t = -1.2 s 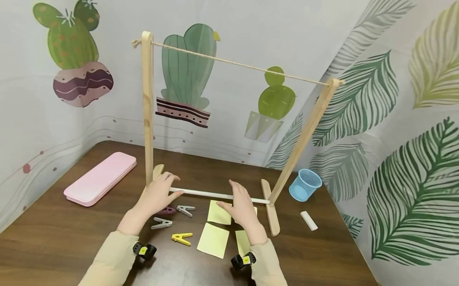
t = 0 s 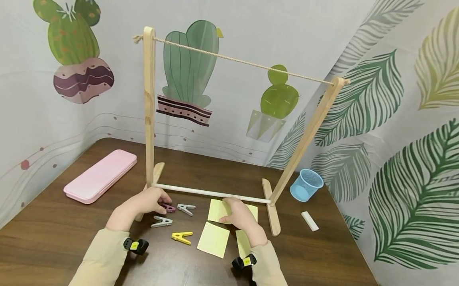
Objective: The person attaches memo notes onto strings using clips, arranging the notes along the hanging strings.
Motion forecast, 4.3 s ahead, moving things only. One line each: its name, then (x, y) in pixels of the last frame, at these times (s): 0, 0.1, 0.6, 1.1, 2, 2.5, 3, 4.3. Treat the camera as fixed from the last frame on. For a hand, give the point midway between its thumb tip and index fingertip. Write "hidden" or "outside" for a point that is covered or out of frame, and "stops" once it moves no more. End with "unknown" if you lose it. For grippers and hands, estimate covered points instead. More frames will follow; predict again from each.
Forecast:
purple clothespin: (169, 208) (168, 208) (168, 208) (167, 208) (170, 203) (176, 193) (180, 182) (175, 117)
yellow memo note: (218, 211) (218, 211) (218, 211) (219, 211) (219, 210) (218, 209) (218, 207) (197, 161)
left hand: (169, 210) (168, 210) (166, 212) (163, 211) (169, 205) (173, 195) (179, 184) (178, 112)
right hand: (221, 210) (221, 211) (221, 210) (221, 209) (224, 201) (222, 200) (222, 198) (206, 158)

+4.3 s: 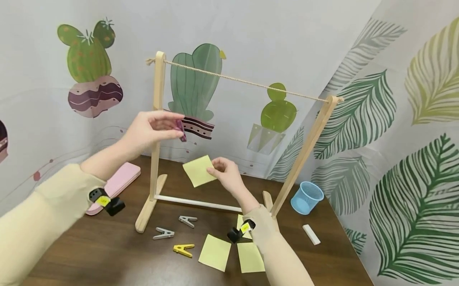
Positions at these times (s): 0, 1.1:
purple clothespin: (181, 130) (187, 45)
yellow memo note: (200, 171) (186, 96)
left hand: (184, 125) (194, 38)
right hand: (209, 168) (197, 97)

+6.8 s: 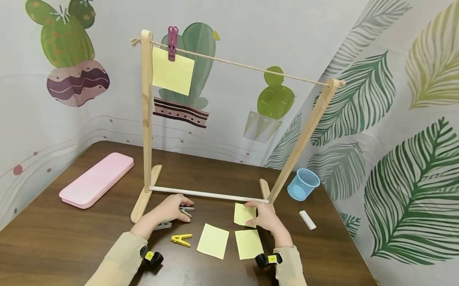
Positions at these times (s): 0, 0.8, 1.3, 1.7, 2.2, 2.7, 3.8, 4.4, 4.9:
gray clothespin: (186, 211) (187, 211) (187, 210) (187, 210) (186, 210) (186, 210) (188, 200) (193, 164) (204, 123)
yellow memo note: (245, 215) (245, 216) (245, 216) (246, 216) (247, 215) (248, 215) (239, 199) (229, 174) (217, 153)
left hand: (192, 213) (192, 216) (192, 215) (192, 215) (192, 215) (193, 216) (195, 203) (202, 168) (216, 128)
right hand: (246, 216) (246, 216) (246, 216) (246, 216) (249, 208) (249, 210) (242, 197) (233, 173) (221, 151)

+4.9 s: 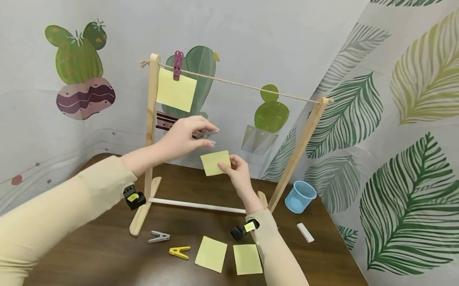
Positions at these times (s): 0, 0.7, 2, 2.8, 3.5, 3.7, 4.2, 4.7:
gray clothespin: (204, 134) (227, 75) (218, 70) (217, 76) stops
yellow memo note: (216, 163) (212, 124) (215, 100) (214, 99) (213, 99) (214, 97) stops
left hand: (216, 139) (232, 75) (224, 58) (223, 65) (223, 69) (223, 66) (223, 67) (217, 63)
right hand: (220, 161) (216, 123) (220, 99) (219, 97) (218, 99) (218, 100) (219, 105) (219, 112)

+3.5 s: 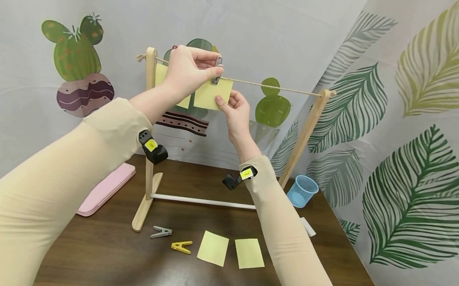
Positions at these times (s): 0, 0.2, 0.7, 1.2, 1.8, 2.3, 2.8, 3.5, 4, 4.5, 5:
left hand: (222, 62) (223, 59) (222, 60) (217, 57) (202, 89) (194, 129) (182, 158) (179, 192) (175, 212) (171, 227) (168, 231)
right hand: (218, 94) (219, 95) (219, 100) (220, 107) (219, 126) (212, 155) (218, 181) (209, 213) (208, 229) (209, 239) (211, 239)

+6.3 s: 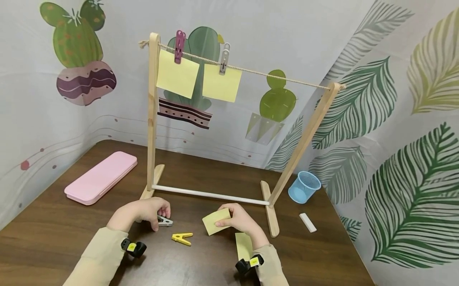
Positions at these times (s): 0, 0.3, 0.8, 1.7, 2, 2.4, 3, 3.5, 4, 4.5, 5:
gray clothespin: (165, 222) (167, 220) (174, 209) (174, 189) (176, 189) (173, 187) (177, 188) (182, 188) (190, 174) (199, 160) (216, 139)
yellow memo note: (217, 222) (216, 221) (217, 220) (216, 219) (216, 219) (217, 218) (218, 217) (220, 212) (227, 203) (234, 185) (244, 158)
left hand: (161, 226) (163, 224) (176, 211) (175, 188) (177, 187) (176, 184) (179, 188) (185, 187) (194, 177) (204, 162) (225, 146)
right hand: (217, 222) (216, 221) (216, 219) (216, 218) (216, 219) (216, 218) (219, 216) (222, 211) (228, 203) (234, 184) (246, 155)

